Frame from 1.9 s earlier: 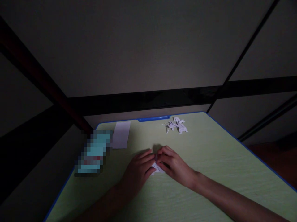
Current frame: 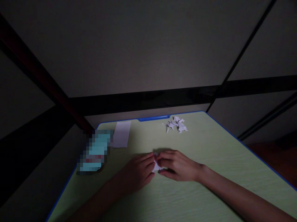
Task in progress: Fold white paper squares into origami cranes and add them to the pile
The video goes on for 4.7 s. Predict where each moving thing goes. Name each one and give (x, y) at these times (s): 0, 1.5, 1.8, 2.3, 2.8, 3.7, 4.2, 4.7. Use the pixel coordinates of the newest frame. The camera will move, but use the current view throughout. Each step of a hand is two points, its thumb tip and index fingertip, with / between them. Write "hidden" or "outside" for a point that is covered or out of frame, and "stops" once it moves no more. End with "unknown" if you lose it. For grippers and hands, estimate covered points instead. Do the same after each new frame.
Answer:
left hand: (155, 173)/(156, 167) (155, 169)/(157, 168) (154, 168)/(156, 166) (154, 166)/(157, 167) (154, 165)/(158, 164) (154, 167)/(156, 166) (153, 176)/(156, 169) (153, 175)/(155, 167)
right hand: (160, 174)/(160, 170) (159, 169)/(159, 168) (159, 171)/(159, 168) (160, 167)/(160, 168) (159, 164)/(158, 165) (161, 169)/(160, 170) (164, 181)/(157, 173) (166, 177)/(158, 168)

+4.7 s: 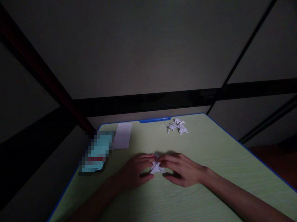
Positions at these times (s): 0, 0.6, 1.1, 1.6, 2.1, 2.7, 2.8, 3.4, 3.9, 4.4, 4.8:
left hand: (154, 176)/(155, 168) (154, 177)/(158, 168) (153, 175)/(157, 168) (153, 169)/(157, 165) (157, 168)/(158, 167) (154, 160)/(157, 166) (154, 159)/(156, 166) (156, 165)/(157, 169) (157, 164)/(156, 172) (154, 164)/(154, 168) (154, 162)/(152, 167)
right hand: (166, 178)/(159, 170) (165, 177)/(162, 173) (163, 174)/(161, 171) (161, 176)/(158, 168) (160, 168)/(156, 168) (160, 161)/(157, 163) (160, 160)/(158, 161) (159, 165)/(156, 166) (161, 167)/(157, 169) (160, 163)/(158, 168) (158, 162)/(159, 168)

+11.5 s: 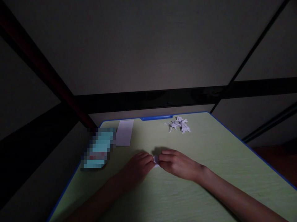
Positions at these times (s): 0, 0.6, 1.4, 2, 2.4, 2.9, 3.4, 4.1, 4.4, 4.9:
white folded paper origami figure: (156, 161) (156, 161) (156, 162) (160, 158) (162, 158) (163, 156) (163, 156) (162, 155) (162, 154) (162, 157)
left hand: (154, 166)/(153, 169) (150, 170)/(153, 172) (143, 170)/(156, 165) (141, 166)/(145, 150) (142, 168)/(148, 156) (143, 168)/(149, 159) (143, 168)/(149, 159) (143, 166)/(149, 161) (153, 160)/(155, 158) (166, 162)/(155, 156)
right hand: (159, 166)/(162, 168) (163, 169)/(159, 169) (163, 169)/(159, 168) (164, 159)/(165, 158) (174, 160)/(167, 156) (168, 158)/(164, 155) (166, 157)/(165, 157) (168, 156)/(163, 154) (167, 156)/(163, 153) (167, 156)/(168, 159)

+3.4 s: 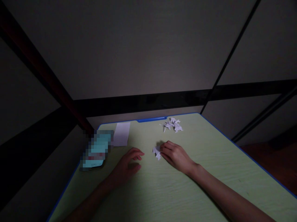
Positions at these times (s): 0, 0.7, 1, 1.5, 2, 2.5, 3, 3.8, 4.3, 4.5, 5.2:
white folded paper origami figure: (157, 154) (157, 152) (156, 151) (157, 153) (157, 154) (156, 153) (155, 152) (155, 152) (158, 150) (158, 151) (159, 162)
left hand: (140, 165)/(145, 156) (140, 163)/(144, 158) (149, 157)/(150, 155) (160, 158)/(150, 152) (161, 161)/(153, 149) (159, 158)/(151, 145) (159, 157)/(151, 145) (159, 155)/(150, 146) (156, 152)/(151, 143) (154, 152)/(149, 146) (155, 167)/(157, 166)
right hand: (160, 153)/(160, 155) (162, 153)/(157, 151) (161, 153)/(158, 150) (161, 152)/(162, 154) (163, 158)/(160, 160) (165, 158)/(161, 158) (161, 157)/(160, 158) (162, 156)/(161, 158) (159, 153)/(164, 152) (159, 153)/(165, 151) (159, 162)/(163, 159)

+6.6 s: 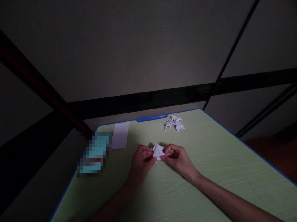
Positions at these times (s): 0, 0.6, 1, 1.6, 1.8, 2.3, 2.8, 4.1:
white folded paper origami figure: (158, 152) (157, 157) (157, 158) (157, 159) (157, 160) (158, 156) (157, 154) (188, 120)
left hand: (157, 158)/(151, 153) (155, 159)/(159, 158) (155, 160)/(159, 163) (154, 161)/(157, 163) (154, 161)/(156, 167) (155, 161)/(157, 161) (149, 153)/(150, 155) (150, 153)/(151, 154)
right hand: (158, 160)/(166, 156) (161, 158)/(159, 163) (160, 159)/(157, 164) (160, 161)/(158, 164) (159, 161)/(159, 164) (162, 157)/(161, 159) (161, 167)/(159, 164) (185, 122)/(189, 116)

